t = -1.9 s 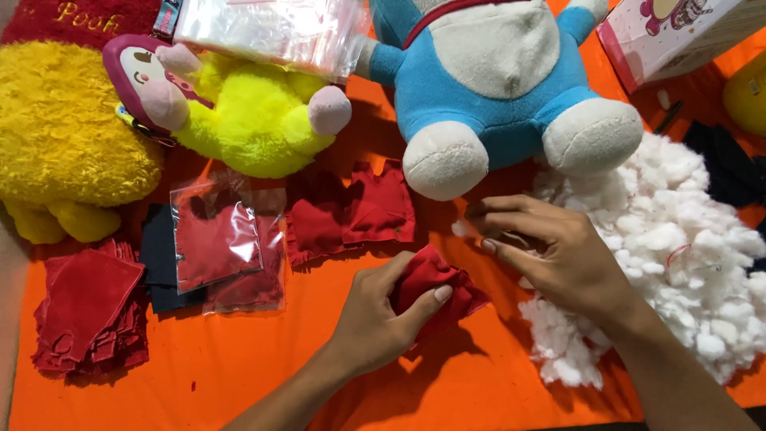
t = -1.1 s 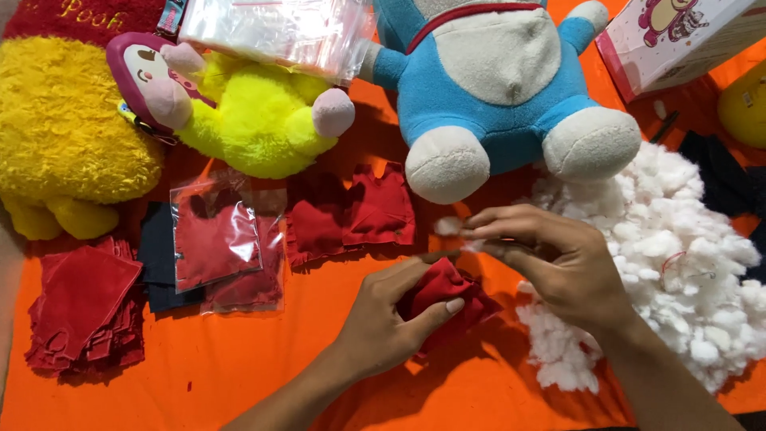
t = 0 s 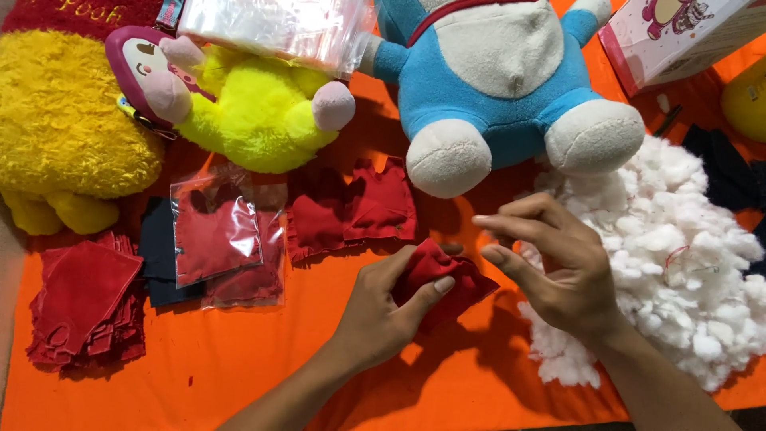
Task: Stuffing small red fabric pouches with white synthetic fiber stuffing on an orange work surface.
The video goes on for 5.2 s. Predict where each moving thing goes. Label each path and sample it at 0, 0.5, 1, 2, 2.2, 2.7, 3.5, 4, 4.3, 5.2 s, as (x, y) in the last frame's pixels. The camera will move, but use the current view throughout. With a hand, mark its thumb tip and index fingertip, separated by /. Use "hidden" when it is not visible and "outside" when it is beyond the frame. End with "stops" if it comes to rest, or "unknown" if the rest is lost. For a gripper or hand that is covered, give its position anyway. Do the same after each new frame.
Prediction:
red fabric pouch with stuffing: (443, 285) (441, 286) (435, 275) (428, 277) (424, 277) (426, 276) (421, 275) (425, 276) (434, 274) (434, 275)
left hand: (449, 279)/(458, 251) (449, 281)/(442, 278) (447, 279)/(438, 261) (454, 289)/(445, 272) (450, 288)/(442, 266) (455, 290)/(444, 259) (434, 285)/(442, 263) (442, 283)/(448, 264) (443, 280)/(441, 275) (445, 286)/(451, 271)
right hand: (485, 251)/(482, 216) (480, 249)/(480, 231) (487, 256)/(467, 223) (462, 288)/(458, 262) (457, 297)/(449, 265) (466, 286)/(456, 265) (458, 286)/(442, 265) (460, 292)/(454, 265) (463, 278)/(456, 259) (461, 285)/(459, 269)

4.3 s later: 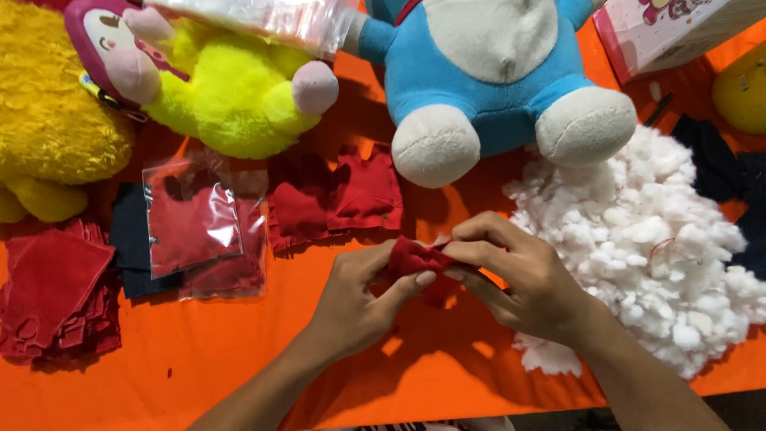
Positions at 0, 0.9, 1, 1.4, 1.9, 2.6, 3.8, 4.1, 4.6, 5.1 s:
red fabric pouch with stuffing: (420, 266) (420, 267) (420, 268) (428, 262) (432, 260) (432, 246) (434, 261) (435, 254) (438, 261) (438, 261)
left hand: (430, 273)/(428, 266) (431, 278)/(438, 263) (431, 278)/(439, 258) (433, 282)/(437, 255) (431, 281)/(431, 254) (432, 281)/(431, 248) (427, 280)/(433, 250) (427, 275)/(431, 249) (429, 281)/(437, 258) (429, 276)/(431, 259)

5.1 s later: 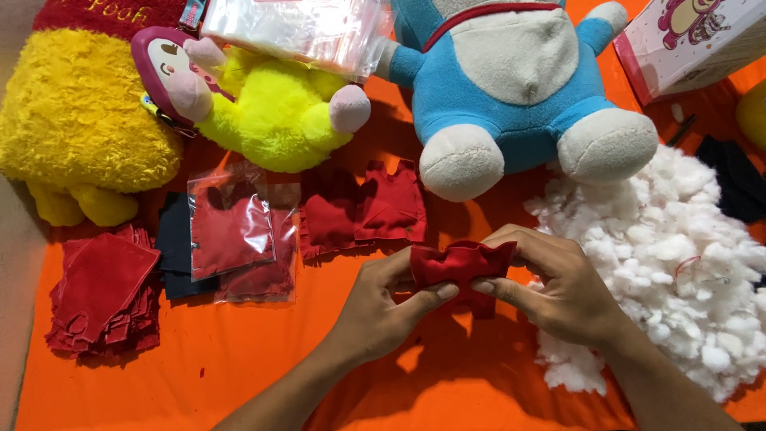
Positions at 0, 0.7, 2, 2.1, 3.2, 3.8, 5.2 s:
red fabric pouch with stuffing: (462, 272) (423, 251) (443, 273) (443, 273) (438, 275) stops
small tuft of white stuffing: hidden hidden (481, 253) (478, 258) (474, 260) (471, 271) hidden
left hand: (453, 286)/(455, 270) (408, 256)/(423, 237) (454, 285)/(450, 255) (455, 285)/(447, 259) (459, 287)/(455, 265) stops
right hand: (476, 287)/(476, 260) (499, 245)/(490, 224) (487, 261)/(492, 248) (486, 269)/(487, 254) (470, 284)/(468, 257) (475, 283)/(464, 262) (481, 312)/(471, 282)

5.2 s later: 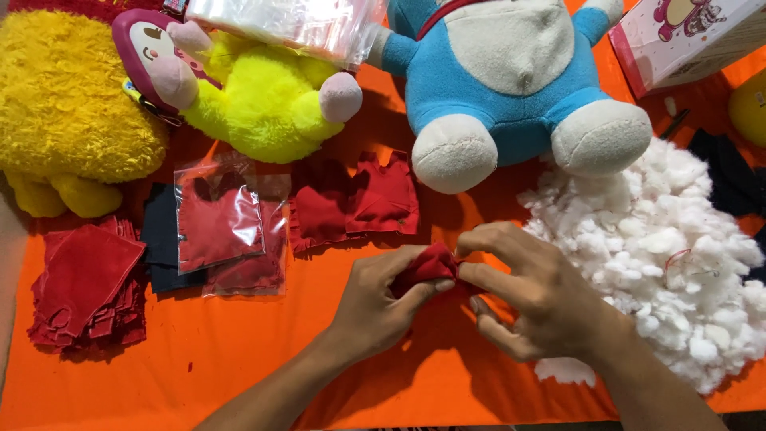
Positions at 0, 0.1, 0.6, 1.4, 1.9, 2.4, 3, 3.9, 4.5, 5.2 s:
red fabric pouch with stuffing: (429, 272) (433, 274) (436, 279) (437, 285) (431, 275) (430, 276) (435, 268) (452, 264) stops
left hand: (450, 283)/(447, 258) (455, 286)/(453, 262) (448, 285)/(446, 261) (455, 296)/(455, 266) (448, 289)/(445, 255) (447, 292)/(446, 263) (444, 277)/(449, 257) (444, 277)/(446, 267) (439, 280)/(444, 260) (438, 270)/(438, 261)
right hand: (472, 304)/(462, 275) (475, 297)/(465, 282) (466, 292)/(475, 267) (480, 301)/(472, 285) (472, 297)/(458, 275) (462, 304)/(463, 285) (465, 286)/(467, 255) (463, 272)/(459, 260) (466, 272)/(465, 260) (468, 263)/(468, 253)

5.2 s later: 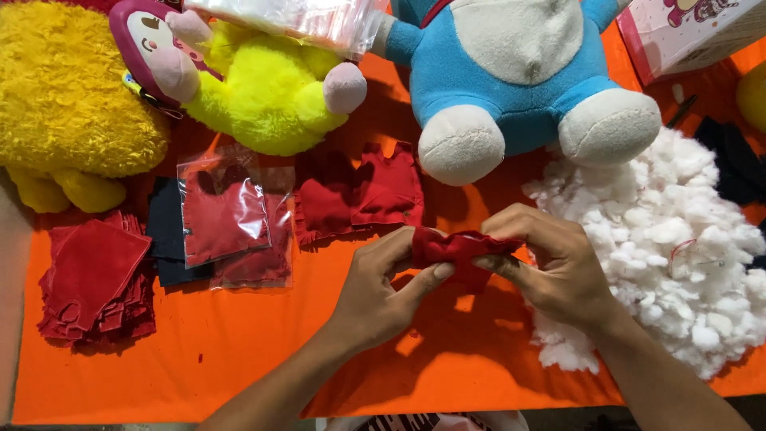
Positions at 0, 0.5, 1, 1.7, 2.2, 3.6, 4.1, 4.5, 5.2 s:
red fabric pouch with stuffing: (462, 255) (462, 262) (462, 267) (455, 270) (450, 275) (449, 264) (314, 228) (299, 207) (291, 201)
left hand: (447, 263)/(448, 254) (453, 269)/(463, 247) (452, 277)/(465, 249) (463, 283)/(467, 258) (450, 268)/(450, 266) (435, 256)/(444, 245) (272, 291)/(294, 285) (278, 238)/(280, 255) (171, 302)/(195, 300)
right hand: (478, 256)/(477, 246) (481, 259)/(472, 247) (477, 270)/(475, 255) (472, 268)/(474, 258) (475, 266)/(480, 254) (461, 290)/(464, 242) (362, 249)/(351, 254) (330, 210)/(328, 219) (250, 262)/(229, 277)

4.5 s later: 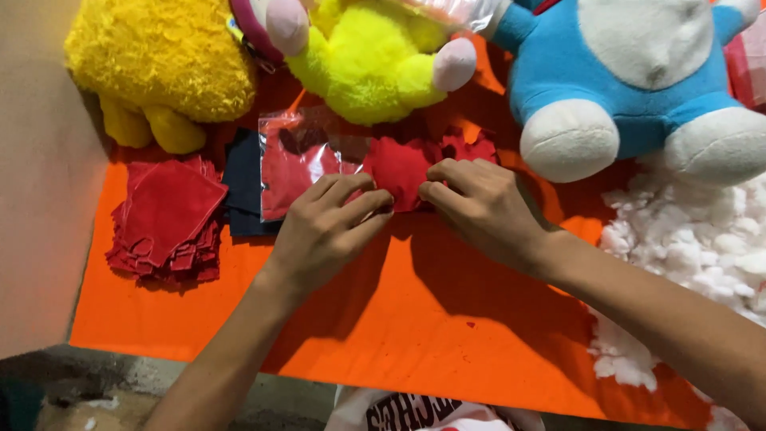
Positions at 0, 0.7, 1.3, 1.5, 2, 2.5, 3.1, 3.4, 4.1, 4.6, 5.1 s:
flat red pouch with white stitching: (172, 210) (172, 210) (172, 210) (172, 210) (142, 203) (120, 215) (68, 207) (168, 206) (178, 220) stops
empty red fabric pouch: hidden hidden hidden hidden hidden (163, 205) (178, 224) (244, 225) (479, 238) (532, 242) (578, 266)
left hand: (384, 200)/(379, 218) (273, 245)/(296, 247) (166, 253)/(150, 231) (148, 250)/(149, 247) (75, 260)/(80, 258) (73, 275)/(93, 249) (80, 269)/(65, 243) (194, 255)/(188, 250) (459, 240)/(456, 200) (500, 233)/(476, 186) (581, 268)/(585, 246)
right hand: (433, 182)/(428, 190) (365, 217)/(343, 230) (229, 193)/(206, 189) (213, 187)/(201, 189) (196, 221)/(174, 207) (165, 222)/(175, 230) (218, 199)/(165, 179) (278, 210)/(254, 201) (512, 212)/(494, 187) (590, 258)/(565, 227) (614, 280)/(632, 271)

